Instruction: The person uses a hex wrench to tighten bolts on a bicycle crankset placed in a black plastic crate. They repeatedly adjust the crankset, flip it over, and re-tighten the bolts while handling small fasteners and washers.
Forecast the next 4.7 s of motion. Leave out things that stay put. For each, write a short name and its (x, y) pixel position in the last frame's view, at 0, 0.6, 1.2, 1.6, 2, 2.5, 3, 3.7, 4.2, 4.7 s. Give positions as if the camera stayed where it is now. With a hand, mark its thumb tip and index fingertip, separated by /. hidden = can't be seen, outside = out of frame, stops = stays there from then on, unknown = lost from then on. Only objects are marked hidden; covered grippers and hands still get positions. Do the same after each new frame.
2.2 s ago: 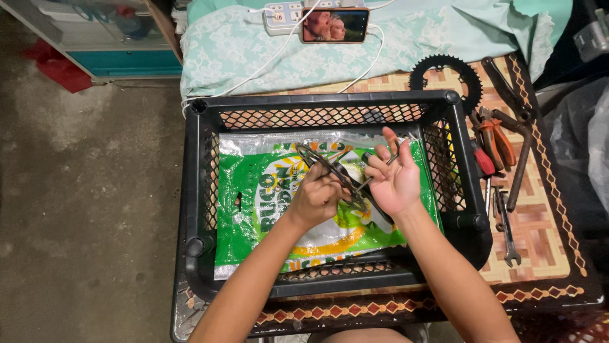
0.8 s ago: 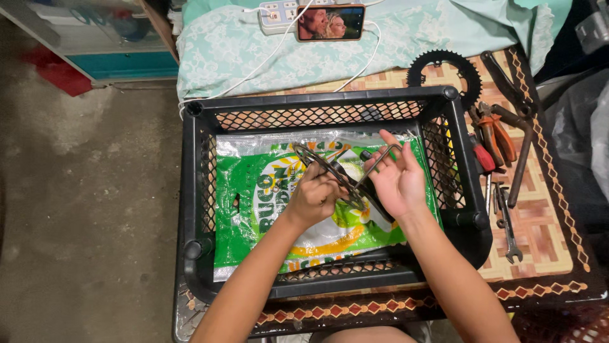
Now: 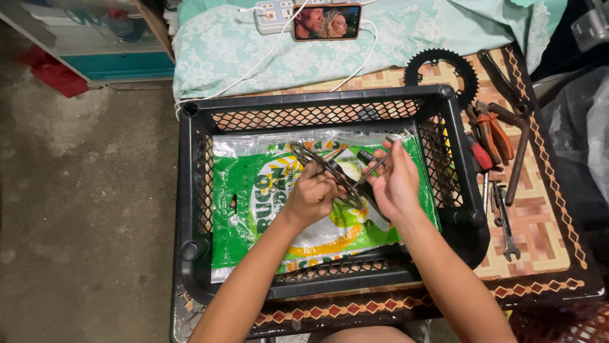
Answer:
bicycle crankset with chainring and crank arm: (331, 173) (332, 174) (331, 174) (330, 173) (331, 174) (331, 173) (330, 175) (338, 162) (350, 164) (350, 163)
L-shaped hex wrench: (377, 164) (375, 163) (371, 163) (377, 164) (378, 162) (378, 160) (378, 162) (414, 150) (424, 145) (420, 146)
left hand: (332, 186)/(336, 197) (337, 188)/(338, 193) (335, 186)/(336, 195) (335, 186)/(335, 194) (335, 185)/(336, 195) (332, 184)/(334, 194) (331, 186)/(337, 196) (354, 177)/(352, 174) (374, 171)/(367, 166) (377, 171)/(367, 164)
right hand: (401, 143)/(385, 143) (368, 162)/(370, 141) (377, 163)/(371, 153) (375, 165)/(369, 147) (372, 159)/(370, 159) (372, 164)/(370, 150) (377, 163)/(376, 149) (428, 144)/(423, 132) (430, 143)/(427, 131) (425, 142)/(421, 133)

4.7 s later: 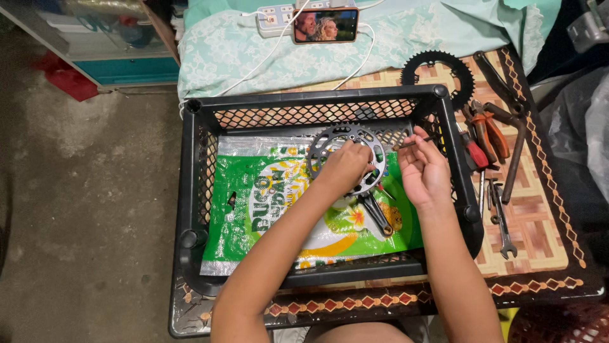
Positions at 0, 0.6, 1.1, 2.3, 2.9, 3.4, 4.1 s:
L-shaped hex wrench: (416, 143) (413, 144) (373, 157) (346, 161) (347, 159) (352, 162) (344, 159)
left hand: (374, 168)/(364, 162) (371, 159)/(361, 150) (272, 155)/(265, 149) (304, 184)/(305, 174) (310, 186)/(310, 174) (309, 186)/(310, 175) (308, 185)/(302, 170)
right hand: (420, 139)/(417, 130) (417, 140)/(414, 130) (374, 155)/(373, 147) (344, 159)/(347, 154) (346, 158)/(351, 153) (349, 158)/(355, 161) (345, 157)/(344, 156)

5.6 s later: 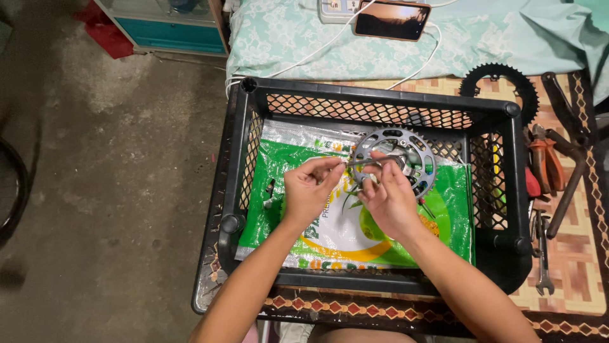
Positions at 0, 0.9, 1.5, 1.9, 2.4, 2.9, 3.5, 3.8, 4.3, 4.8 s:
L-shaped hex wrench: (377, 160) (396, 171) (401, 176) (401, 174) (399, 174) (398, 175) (398, 174) (394, 175) (394, 177) (404, 180)
small chainring bolt: (345, 165) (362, 179) (365, 181) (364, 175) (362, 177) (361, 180) (361, 177) (358, 180) (359, 182) hidden
left hand: (341, 169)/(340, 161) (359, 187)/(358, 179) (359, 187)/(360, 180) (360, 193)/(355, 179) (359, 184)/(358, 171) (358, 185)/(358, 175) (360, 185)/(354, 170) (354, 182)/(347, 182) (365, 194)/(359, 177) (346, 183)/(350, 180)
right hand: (389, 168)/(375, 158) (399, 164)/(397, 178) (403, 164)/(392, 177) (410, 161)/(403, 188) (406, 162)/(400, 187) (404, 163)/(391, 175) (405, 163)/(392, 173) (398, 164)/(396, 186) (396, 166)/(386, 178) (412, 165)/(406, 185)

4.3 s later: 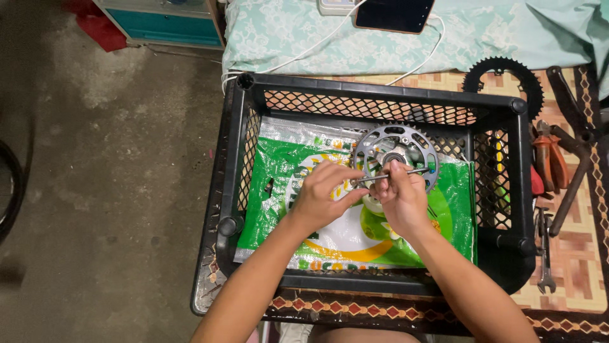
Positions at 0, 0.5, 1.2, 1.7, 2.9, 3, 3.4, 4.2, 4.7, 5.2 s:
bicycle crankset with chainring and crank arm: (395, 162) (395, 162) (395, 162) (395, 162) (395, 162) (395, 162) (398, 161) (414, 163) (424, 179) (413, 160)
L-shaped hex wrench: (395, 174) (406, 177) (383, 188) (381, 186) (469, 143) (472, 144) (482, 148) (520, 141) (494, 150) (470, 161)
left hand: (366, 192)/(360, 175) (346, 181)/(350, 179) (304, 174)/(305, 165) (318, 185)/(316, 169) (353, 158)/(354, 146) (363, 166)/(362, 151) (379, 188)/(397, 172) (400, 188)/(406, 180) (400, 188)/(399, 178) (388, 160)/(382, 157)
right hand: (397, 164)/(386, 176) (414, 162)/(407, 182) (364, 183)/(378, 193) (377, 178)/(389, 167) (472, 137)/(482, 136) (474, 138)/(484, 136) (487, 139)/(500, 140) (536, 129)/(535, 138) (509, 133)/(511, 136) (449, 164)/(449, 157)

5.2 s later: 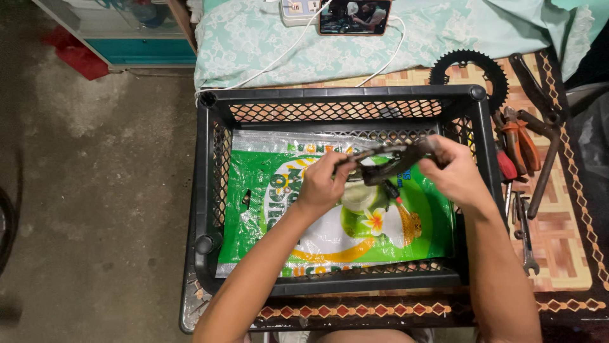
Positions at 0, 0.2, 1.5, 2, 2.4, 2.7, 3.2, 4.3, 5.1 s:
bicycle crankset with chainring and crank arm: (377, 160) (372, 170) (344, 193) (333, 201) (335, 201) (334, 202) (331, 203) (363, 205) (400, 197)
L-shaped hex wrench: (433, 155) (424, 150) (384, 169) (385, 166) (400, 165) (393, 187) (379, 210) (439, 149) (418, 171)
left hand: (353, 162)/(347, 160) (342, 154)/(343, 160) (317, 170)/(316, 181) (320, 175)/(307, 187) (322, 177)/(308, 188) (321, 178)/(310, 186) (319, 178)/(308, 189) (346, 176)/(340, 186) (352, 171)/(346, 168)
right hand: (413, 160)/(413, 154) (407, 159)/(409, 155) (374, 183)/(389, 187) (379, 172)/(389, 175) (399, 164)/(393, 167) (386, 191)/(385, 188) (370, 213)/(367, 210) (432, 157)/(423, 154) (395, 180)/(411, 169)

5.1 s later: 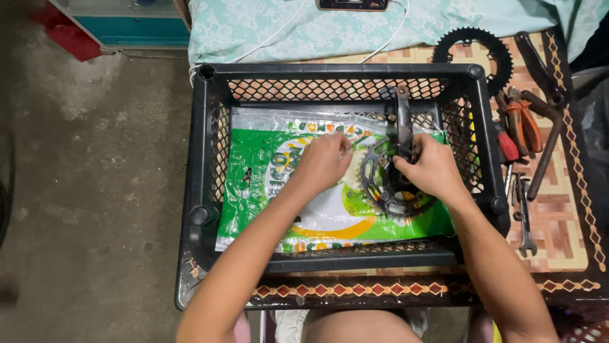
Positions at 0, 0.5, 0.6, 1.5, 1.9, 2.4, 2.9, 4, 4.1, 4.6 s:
L-shaped hex wrench: (419, 152) (414, 153) (418, 153) (311, 150) (326, 144) (333, 143) (335, 137) (365, 143) (374, 148) (393, 142)
small metal nut with washer: hidden hidden hidden hidden (291, 168) (301, 166) (320, 149) (346, 155) (355, 159) (366, 156)
left hand: (352, 151)/(346, 148) (340, 193)/(340, 183) (321, 165)/(324, 156) (275, 154)/(277, 153) (288, 173)/(288, 167) (296, 171)/(295, 167) (317, 157)/(315, 152) (327, 163)/(324, 156) (335, 177)/(333, 168) (362, 159)/(356, 149)
right hand: (395, 161)/(411, 150) (392, 155)/(412, 147) (398, 154)/(417, 152) (302, 158)/(302, 150) (320, 157)/(319, 146) (328, 155)/(324, 148) (330, 151)/(326, 147) (350, 155)/(346, 152) (360, 159)/(356, 156) (375, 155)/(374, 152)

